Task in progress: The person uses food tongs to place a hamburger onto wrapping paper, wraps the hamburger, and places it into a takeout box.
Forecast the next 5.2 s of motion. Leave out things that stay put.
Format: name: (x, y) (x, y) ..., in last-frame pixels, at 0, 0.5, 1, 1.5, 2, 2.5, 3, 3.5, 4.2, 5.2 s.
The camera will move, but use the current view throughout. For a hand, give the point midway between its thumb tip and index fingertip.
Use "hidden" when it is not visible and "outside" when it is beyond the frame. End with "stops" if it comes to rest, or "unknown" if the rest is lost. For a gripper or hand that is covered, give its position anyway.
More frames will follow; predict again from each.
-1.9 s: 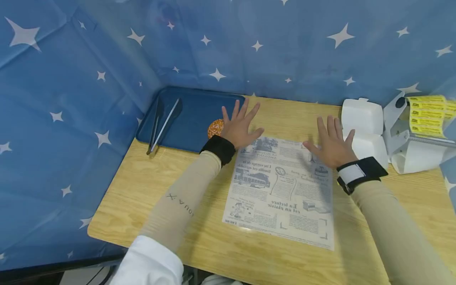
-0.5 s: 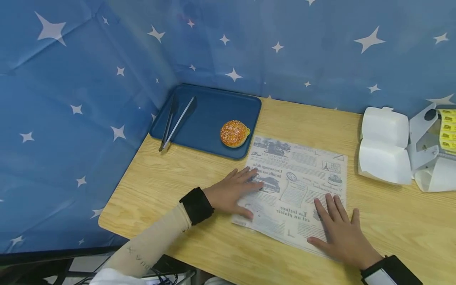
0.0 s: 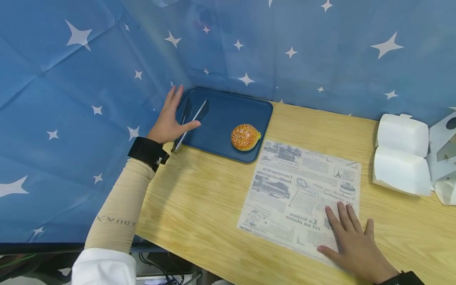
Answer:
metal food tongs: (189, 121) (189, 121) (188, 120) (187, 116) (225, 120) (270, 145) (278, 153) (292, 159) (295, 156) (269, 135)
left hand: (193, 106) (186, 125) (184, 127) (183, 121) (217, 128) (258, 151) (269, 161) (274, 174) (235, 155) (195, 147)
right hand: (320, 224) (320, 225) (319, 224) (326, 217) (327, 181) (278, 168) (280, 171) (295, 164) (299, 161) (276, 138)

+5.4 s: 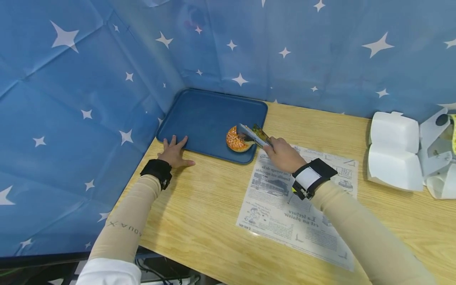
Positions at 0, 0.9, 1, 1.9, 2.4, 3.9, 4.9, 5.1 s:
metal food tongs: (261, 140) (274, 140) (281, 142) (338, 195) (339, 196) (311, 170) (274, 158) (246, 146)
sesame hamburger: (239, 139) (246, 133) (251, 133) (304, 183) stops
left hand: (190, 149) (190, 149) (190, 149) (191, 149) (191, 149) (303, 164) (267, 155) (242, 143)
right hand: (266, 142) (276, 141) (283, 143) (342, 199) (342, 200) (316, 160) (321, 183) (335, 208)

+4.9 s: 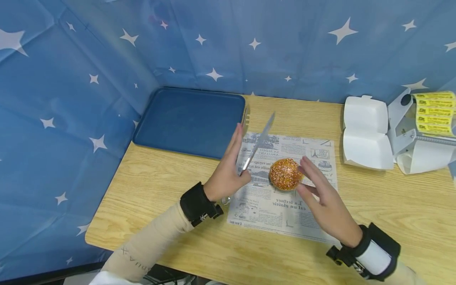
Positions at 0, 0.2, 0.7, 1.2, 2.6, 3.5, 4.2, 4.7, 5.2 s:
metal food tongs: (247, 153) (219, 142) (184, 126) (165, 125) (162, 129) stops
left hand: (242, 149) (217, 140) (182, 120) (165, 119) (275, 118) (302, 144) (294, 150) (276, 165) (284, 172)
right hand: (296, 173) (313, 196) (311, 220) (310, 220) (312, 215) unknown

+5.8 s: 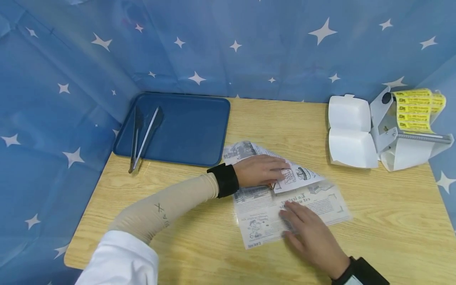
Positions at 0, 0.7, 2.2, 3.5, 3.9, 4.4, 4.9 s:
newsprint-patterned wrapping paper: (280, 192) (285, 187) (288, 179) (285, 180) (288, 181) (294, 182) (294, 181)
left hand: (278, 180) (282, 179) (283, 171) (280, 168) (284, 179) stops
right hand: (280, 220) (267, 217) (293, 174) (291, 171) (294, 171) (344, 200) (321, 191)

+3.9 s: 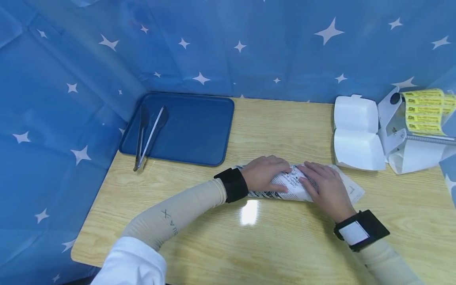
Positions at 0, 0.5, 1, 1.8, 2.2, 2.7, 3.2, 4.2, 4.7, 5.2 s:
newsprint-patterned wrapping paper: (291, 182) (298, 183) (298, 183) (298, 185) (295, 184) (284, 183) stops
left hand: (288, 180) (288, 182) (287, 181) (289, 182) (288, 182) (287, 176) (283, 182) (278, 177) (281, 186) (278, 184)
right hand: (299, 172) (350, 202) (326, 192) (321, 185) (315, 182) (304, 184) (305, 186) (312, 209) (310, 212) (311, 217)

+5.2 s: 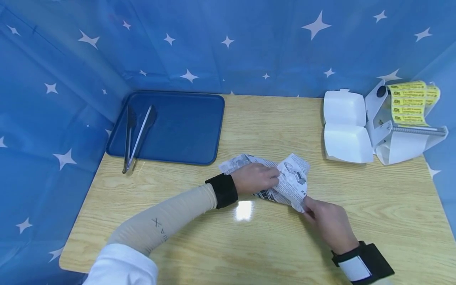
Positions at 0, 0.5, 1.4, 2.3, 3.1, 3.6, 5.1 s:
newsprint-patterned wrapping paper: (275, 181) (274, 182) (275, 181) (273, 179) (273, 178) (273, 180) (266, 175)
left hand: (271, 181) (280, 185) (283, 184) (282, 177) (279, 171) (278, 170) (237, 159)
right hand: (303, 212) (299, 210) (306, 166) (289, 178) (286, 178) stops

